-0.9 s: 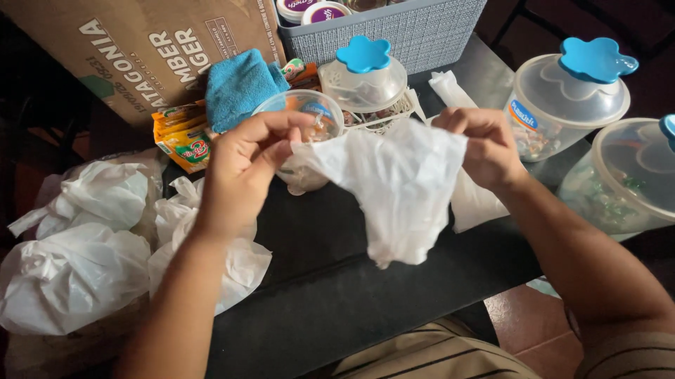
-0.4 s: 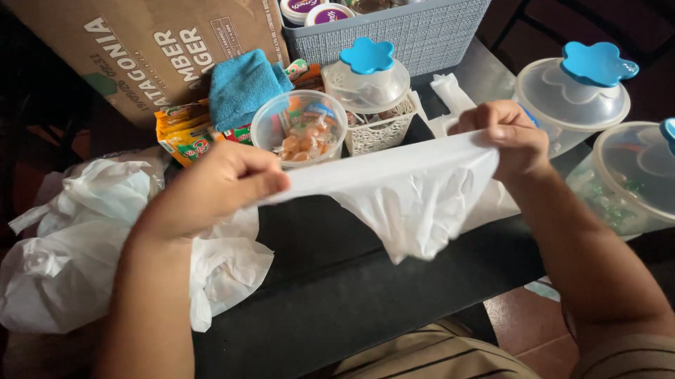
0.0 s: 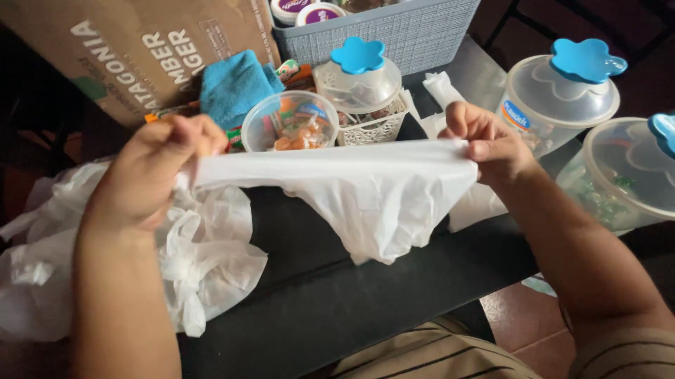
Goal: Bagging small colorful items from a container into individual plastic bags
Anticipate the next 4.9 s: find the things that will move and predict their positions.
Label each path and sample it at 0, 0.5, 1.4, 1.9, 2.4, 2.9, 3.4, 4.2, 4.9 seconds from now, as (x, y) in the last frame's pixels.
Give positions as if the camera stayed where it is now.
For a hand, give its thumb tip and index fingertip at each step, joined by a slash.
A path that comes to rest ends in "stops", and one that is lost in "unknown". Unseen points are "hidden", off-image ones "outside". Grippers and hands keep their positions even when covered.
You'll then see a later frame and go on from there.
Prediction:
white plastic bag with handles: (374, 193) (388, 174) (352, 216) (401, 235) (381, 200) (391, 196) (404, 162) (485, 133) (481, 128)
left hand: (177, 124)/(198, 184) (339, 180)/(364, 161) (314, 182)/(340, 146) (342, 163)/(360, 158) (255, 160)/(251, 164) (251, 204)/(237, 217) (276, 78)/(277, 48) (473, 28)/(489, 18) (465, 172)/(450, 175)
right hand: (471, 146)/(466, 138) (445, 126)/(437, 108) (405, 204)/(399, 188) (435, 157)/(436, 160) (464, 136)/(459, 147) (464, 134)/(470, 143) (525, 174)/(530, 153) (492, 219)/(482, 189) (484, 244)/(475, 195)

